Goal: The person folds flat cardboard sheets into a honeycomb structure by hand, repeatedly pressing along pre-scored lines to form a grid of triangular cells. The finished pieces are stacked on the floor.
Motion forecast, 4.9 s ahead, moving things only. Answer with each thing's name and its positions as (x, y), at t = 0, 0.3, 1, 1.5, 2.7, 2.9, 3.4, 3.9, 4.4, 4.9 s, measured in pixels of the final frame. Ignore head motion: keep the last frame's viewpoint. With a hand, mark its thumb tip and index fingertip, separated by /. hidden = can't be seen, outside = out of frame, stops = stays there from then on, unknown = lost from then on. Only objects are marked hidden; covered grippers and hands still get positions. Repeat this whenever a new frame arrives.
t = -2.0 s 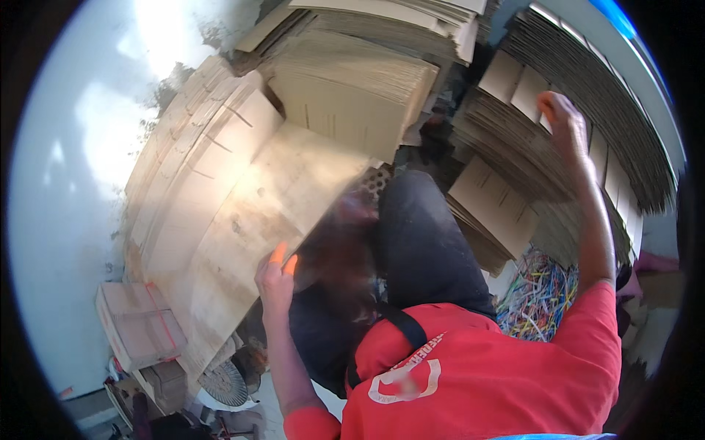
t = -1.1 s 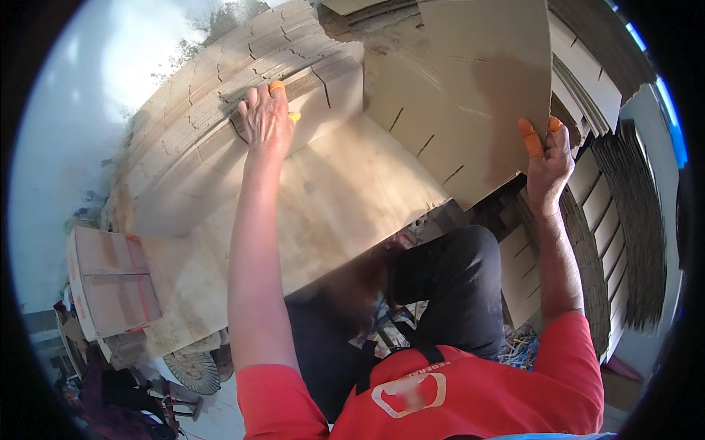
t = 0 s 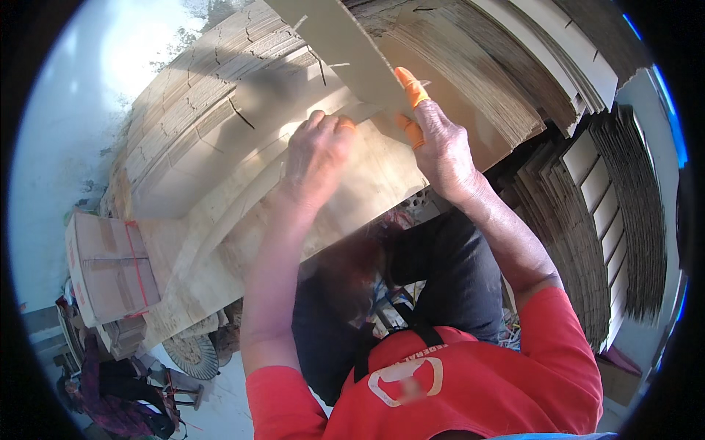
short slotted cardboard sheet: (352, 57) (360, 66) (369, 76) (372, 76) (366, 80) (363, 80) (368, 79) (365, 80) (362, 83) (363, 91)
long slotted cardboard strip: (270, 170) (305, 200) (334, 190) (336, 192) (334, 208) (337, 215) (342, 225) (343, 226) (345, 234) (346, 243)
long slotted cardboard strip: hidden hidden (221, 141) (222, 141) (253, 160) (271, 174) (314, 184) stops
long slotted cardboard strip: hidden hidden hidden hidden hidden hidden (220, 141) (225, 143) (224, 155) (233, 162)
left hand: (339, 141)/(343, 130) (376, 164)/(357, 137) (283, 83)/(285, 81) (287, 84)/(285, 69) (311, 108)/(321, 100) (349, 136)/(352, 124) (288, 82)/(280, 70) (281, 83)/(286, 75) (285, 93)/(292, 82) (288, 95)/(299, 87)
right hand: (410, 124)/(404, 78) (417, 143)/(405, 106) (423, 150)/(418, 104) (428, 154)/(420, 109) (417, 159)/(403, 120) (418, 167)/(403, 127) (420, 182)/(417, 132) (419, 184)/(411, 139) (420, 192)/(415, 145) (425, 199)/(415, 152)

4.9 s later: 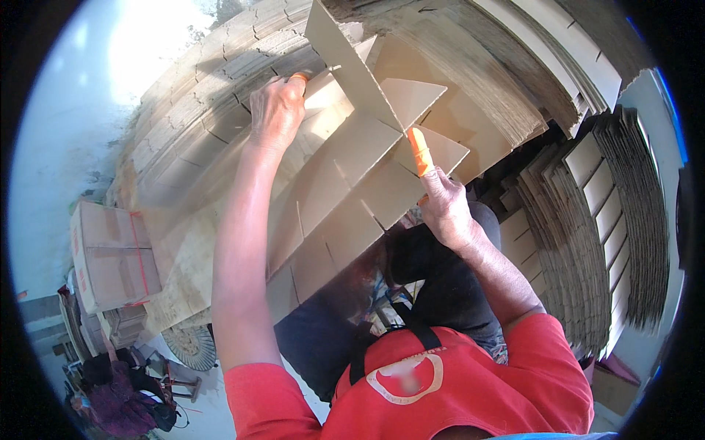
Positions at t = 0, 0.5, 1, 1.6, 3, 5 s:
short slotted cardboard sheet: (363, 88) (376, 112) (366, 121) (356, 114) hidden (396, 141)
long slotted cardboard strip: (344, 236) (337, 243) (325, 231) (316, 220) (284, 251) (288, 236)
long slotted cardboard strip: (237, 154) (249, 177) (214, 227) stops
short slotted cardboard sheet: hidden hidden hidden (426, 90) (361, 98) (342, 136)
left hand: (292, 91)/(303, 84) (319, 114)/(318, 103) (250, 105)/(250, 100) (239, 105)/(246, 103) (318, 202)/(312, 192) (332, 192)/(328, 185)
right hand: (424, 195)/(413, 147) (431, 199)/(414, 150) (423, 181)/(400, 147) (420, 153)/(389, 126) (444, 128)/(430, 80) (399, 160)/(367, 126)

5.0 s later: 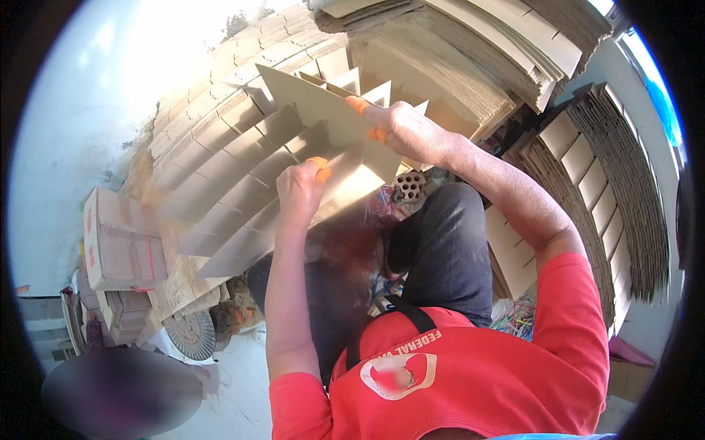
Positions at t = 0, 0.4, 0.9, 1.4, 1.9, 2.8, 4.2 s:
long slotted cardboard strip: (289, 211) (290, 209) (290, 210) (297, 216) (303, 208) (303, 208) (305, 200)
long slotted cardboard strip: (259, 184) (259, 184) (259, 184) (259, 184) (281, 175) (279, 166) (279, 166)
long slotted cardboard strip: (235, 154) (235, 154) (235, 154) (235, 154) (235, 154) (248, 152) (251, 144)
short slotted cardboard sheet: (333, 119) (333, 118) (331, 120) (329, 124) (332, 124) (329, 121) (343, 138)
left hand: (326, 170)/(323, 164) (325, 169)/(321, 162) (329, 169)/(324, 163) (325, 164)/(318, 157) (296, 136)/(302, 128) (269, 129)/(270, 129) (278, 203)/(268, 192)
right hand: (379, 132)/(351, 106) (369, 131)/(355, 116) (376, 140)/(366, 121) (384, 147)/(373, 136) (386, 151)/(373, 138) (385, 157)/(368, 138) (467, 81)/(467, 78)

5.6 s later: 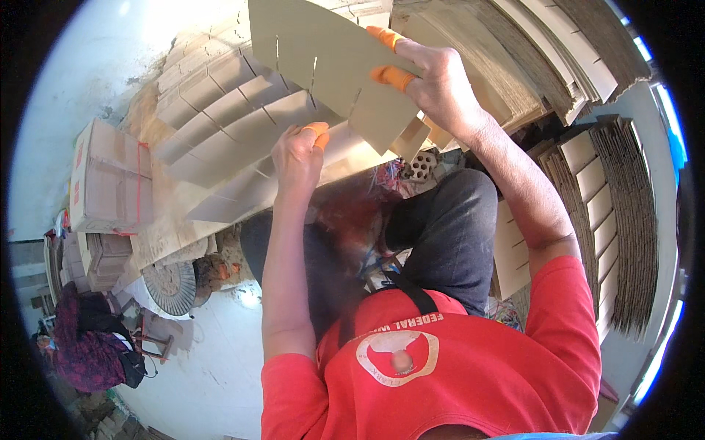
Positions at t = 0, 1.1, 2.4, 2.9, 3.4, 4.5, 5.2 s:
long slotted cardboard strip: (286, 176) (303, 164) (274, 173) (273, 172) (274, 174) (301, 163) (318, 154)
short slotted cardboard sheet: (336, 68) (337, 111) hidden hidden hidden (330, 108) (330, 108)
short slotted cardboard sheet: hidden (465, 73) (294, 77) (281, 87) (281, 92) (286, 125) (284, 127)
left hand: (324, 139)/(323, 128) (323, 134)/(324, 123) (285, 155)/(282, 146) (283, 149)/(281, 140) (283, 147)/(281, 139) (286, 152)/(282, 139) (261, 167)/(251, 149)
right hand: (385, 77)/(372, 44) (360, 152)/(348, 114) (348, 79)/(342, 52) (324, 81)/(307, 59) (322, 85)/(317, 72) (328, 136)/(322, 116) (502, 76)/(514, 75)

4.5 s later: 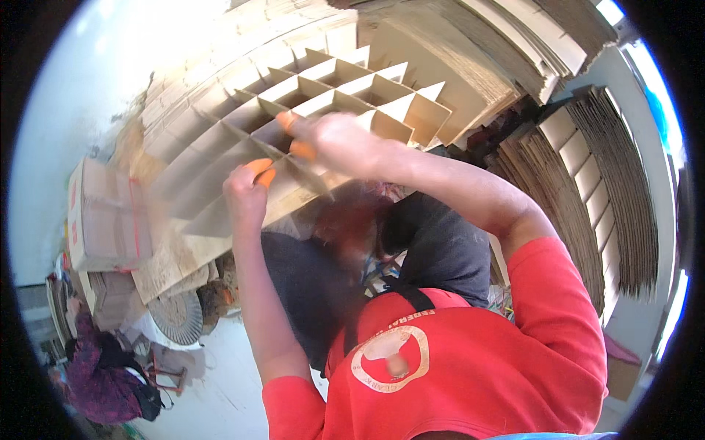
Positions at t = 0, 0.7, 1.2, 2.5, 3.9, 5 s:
long slotted cardboard strip: (289, 181) (304, 170) (270, 194) (290, 173) (286, 176) (290, 184)
short slotted cardboard sheet: (430, 68) (432, 70) (242, 119) (214, 171) (200, 166) (200, 166)
short slotted cardboard sheet: hidden hidden hidden (419, 74) (435, 16) (161, 199)
left hand: (273, 173)/(268, 160) (251, 189)/(240, 173) (236, 197)/(230, 190) (237, 190)/(232, 184) (226, 207)/(206, 191) (206, 213)/(200, 205)
right hand: (311, 151)/(303, 133) (471, 68)/(483, 65) (295, 85)/(272, 46) (252, 180)/(239, 172) (478, 40)/(489, 10) (204, 166)/(189, 158)

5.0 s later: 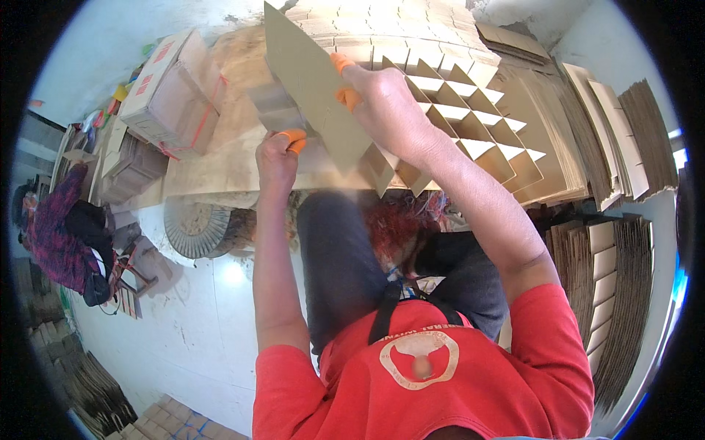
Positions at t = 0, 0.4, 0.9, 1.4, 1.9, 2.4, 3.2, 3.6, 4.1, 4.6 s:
short slotted cardboard sheet: (316, 93) (307, 108) (298, 112) (303, 115) hidden hidden hidden hidden hidden hidden
assembled cardboard grid: hidden hidden hidden hidden (404, 141) (438, 135) (610, 332) (594, 313) (603, 305) (603, 305)
left hand: (301, 143)/(301, 132) (302, 141)/(303, 130) (298, 140)/(301, 131) (305, 145)/(301, 129) (307, 135)/(317, 89) (305, 133)/(301, 119) (505, 218)/(535, 203) (441, 204)/(458, 185) (409, 200)/(417, 180) (389, 152)/(391, 139)
right hand: (356, 97)/(346, 82) (333, 115)/(331, 106) (323, 133)/(317, 121) (333, 135)/(333, 130) (358, 144)/(363, 126) (381, 140)/(384, 114) (607, 357)/(616, 347) (579, 350)/(590, 343) (580, 191)/(589, 186) (551, 161)/(564, 164)

